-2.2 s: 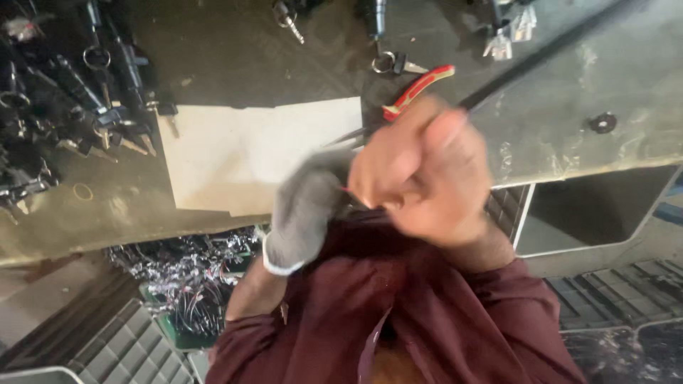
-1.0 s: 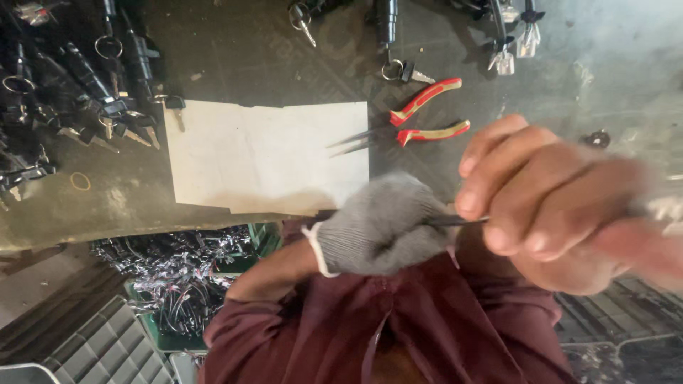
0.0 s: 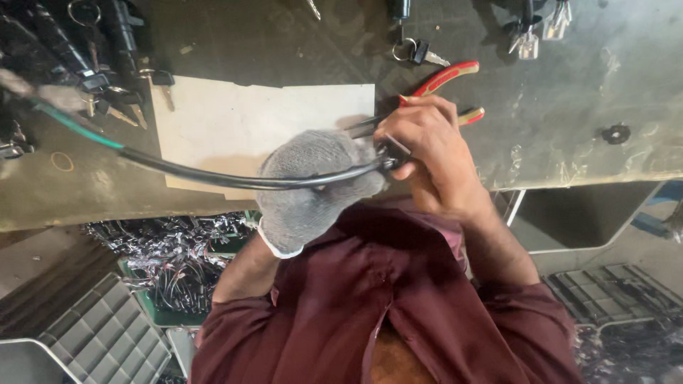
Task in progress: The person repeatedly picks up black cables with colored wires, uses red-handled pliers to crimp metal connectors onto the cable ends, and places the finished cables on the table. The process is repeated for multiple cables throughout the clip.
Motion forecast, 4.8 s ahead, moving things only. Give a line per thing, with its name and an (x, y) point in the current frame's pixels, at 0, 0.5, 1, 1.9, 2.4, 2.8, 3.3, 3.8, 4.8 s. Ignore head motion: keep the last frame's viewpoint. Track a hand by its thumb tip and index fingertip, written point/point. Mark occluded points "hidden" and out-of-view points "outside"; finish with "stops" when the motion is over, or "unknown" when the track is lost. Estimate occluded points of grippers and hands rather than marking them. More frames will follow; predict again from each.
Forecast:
red-handled needle-nose pliers: (422, 94) (422, 94) (422, 94) (402, 127) (412, 138) (406, 145) (404, 149) (409, 151) (381, 152)
black cable with key switch: (256, 183) (266, 104) (255, 111) (312, 59) (445, 127) (443, 120) (428, 97) (438, 86) (408, 93)
left hand: (374, 182)/(350, 153) (382, 177)/(378, 139) (378, 193)/(387, 149) (323, 124)/(331, 102) (376, 178)/(383, 163) (345, 198)/(341, 176) (384, 182)/(357, 115) (365, 166)/(345, 137) (351, 176)/(328, 124)
right hand: (402, 170)/(390, 134) (396, 173)/(386, 139) (374, 170)/(352, 148) (393, 165)/(411, 105) (404, 148)/(410, 128) (370, 138)/(408, 126) (391, 151)/(399, 125) (411, 155)/(418, 136) (378, 154)/(384, 134)

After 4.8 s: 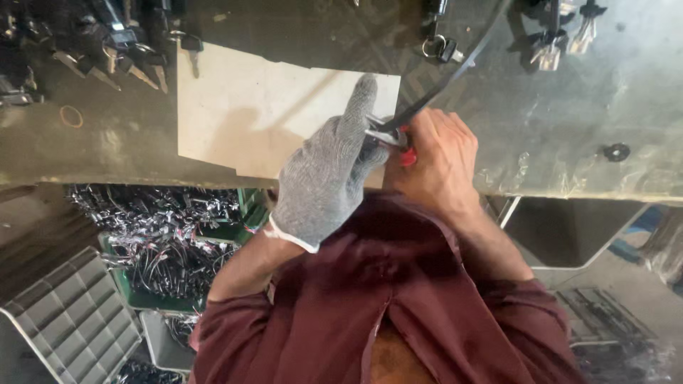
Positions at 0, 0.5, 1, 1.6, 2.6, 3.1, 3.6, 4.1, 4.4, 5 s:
red-handled needle-nose pliers: (401, 143) (411, 95) (456, 94) stops
black cable with key switch: hidden outside outside (276, 31) (464, 149) (299, 266) (310, 237) (415, 266) (477, 233) (264, 133)
left hand: (374, 161)/(362, 105) outside unknown
right hand: (396, 146)/(406, 126) (373, 112)/(421, 56) (416, 109)/(491, 76) (365, 136)/(396, 107) (479, 195)/(429, 203) (351, 291)/(340, 280) (341, 238)/(346, 245) (549, 364)/(456, 252) outside/(652, 250) (399, 153)/(392, 125)

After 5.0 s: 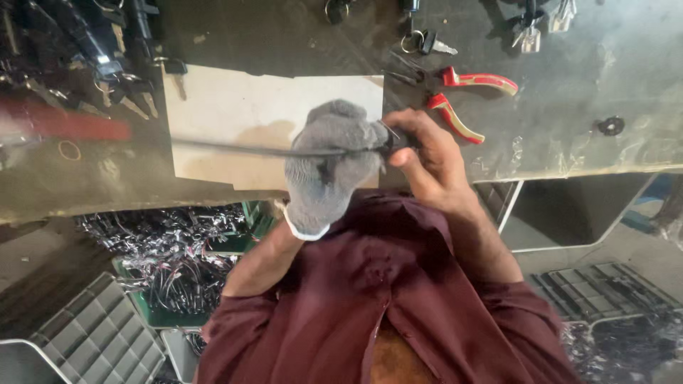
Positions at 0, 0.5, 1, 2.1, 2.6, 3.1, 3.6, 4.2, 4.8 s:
red-handled needle-nose pliers: (448, 92) (448, 92) (448, 92) (448, 92) (448, 92) (448, 92) (440, 133) (393, 138) (394, 150)
black cable with key switch: (261, 150) (237, 162) (238, 156) (247, 139) (280, 192) (291, 38) (426, 87) (403, 84) (429, 89)
left hand: (380, 154)/(370, 130) (377, 162)/(360, 138) (372, 171)/(361, 146) (369, 175)/(375, 124) (359, 205)/(361, 185) (335, 120)/(334, 84) (360, 161)/(371, 127) (371, 186)/(348, 109) (343, 168)/(334, 127)
right hand: (394, 155)/(384, 129) (389, 146)/(380, 120) (377, 160)/(373, 133) (370, 166)/(353, 148) (366, 203)/(336, 183) (365, 153)/(414, 91) (405, 142)/(420, 121) (378, 135)/(387, 111) (384, 149)/(399, 129)

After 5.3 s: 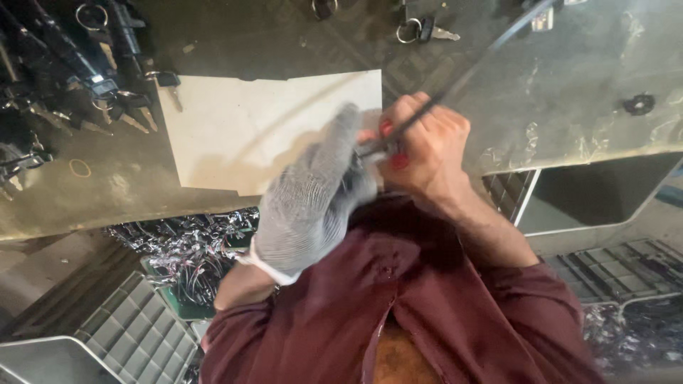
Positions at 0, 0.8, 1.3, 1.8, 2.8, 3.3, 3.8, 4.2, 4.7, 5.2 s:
red-handled needle-nose pliers: (392, 146) (388, 106) (404, 87) stops
black cable with key switch: (443, 93) (230, 134) hidden hidden hidden hidden hidden hidden hidden hidden
black cable with key switch: hidden hidden hidden (437, 84) (450, 229) (492, 184) (478, 159) (248, 80) (212, 169) (300, 56)
left hand: (371, 194)/(352, 121) (233, 137)/(191, 72) (292, 85)/(234, 11) (388, 186)/(379, 149) (444, 252)/(442, 192) (404, 209)/(411, 200) (431, 221)/(439, 203) (372, 142)/(354, 118) (375, 168)/(361, 147) (342, 143)/(325, 90)
right hand: (358, 140)/(390, 131) (370, 128)/(399, 79) outside (423, 130)/(391, 147) outside/(630, 277) outside/(636, 128) outside/(627, 112) (389, 152)/(383, 121) (376, 166)/(374, 121) (381, 131)/(366, 105)

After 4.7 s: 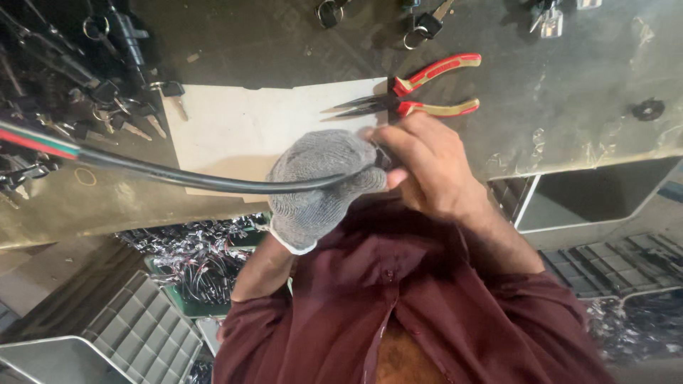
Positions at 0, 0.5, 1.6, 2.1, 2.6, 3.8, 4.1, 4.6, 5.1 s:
red-handled needle-nose pliers: (411, 97) (411, 97) (411, 97) (406, 101) (394, 140) (405, 157) (410, 159) (403, 156) (402, 166)
black cable with key switch: (219, 183) (305, 69) (319, 59) (322, 62) (443, 107) (422, 92) (421, 94) (427, 90) (460, 151)
left hand: (381, 178)/(368, 157) (349, 156)/(331, 104) (362, 138)/(374, 129) (329, 146)/(339, 123) (360, 195)/(365, 151) (385, 189)/(348, 134) (383, 185)/(349, 142) (379, 188)/(352, 129) (381, 212)/(370, 140)
right hand: (383, 179)/(380, 134) (388, 144)/(372, 116) (372, 154)/(367, 107) (385, 125)/(426, 76) (372, 130)/(387, 117) (376, 146)/(399, 134) (383, 150)/(410, 139) (375, 150)/(400, 133) (378, 160)/(397, 138)

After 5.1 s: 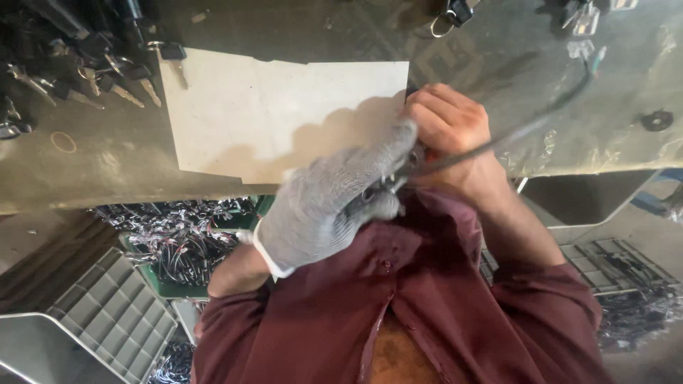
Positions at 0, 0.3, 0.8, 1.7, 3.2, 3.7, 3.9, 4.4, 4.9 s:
red-handled needle-nose pliers: (414, 158) (407, 135) (446, 79) stops
black cable with key switch: (486, 147) (472, 93) hidden hidden hidden hidden hidden hidden hidden
black cable with key switch: outside outside outside (310, 196) (300, 72) (230, 159) (227, 141) (292, 39) (244, 168)
left hand: (395, 203)/(393, 128) (378, 162)/(360, 89) (312, 105)/(248, 15) (369, 119)/(382, 84) (369, 123)/(373, 87) (372, 158)/(347, 130) (371, 137)/(356, 111) (401, 155)/(398, 94) (376, 200)/(386, 175)
right hand: (390, 150)/(414, 129) (388, 122)/(413, 110) outside (367, 194)/(354, 175) (378, 153)/(370, 117) (389, 144)/(382, 106) (405, 138)/(391, 108) (387, 137)/(379, 139) (383, 199)/(358, 185)

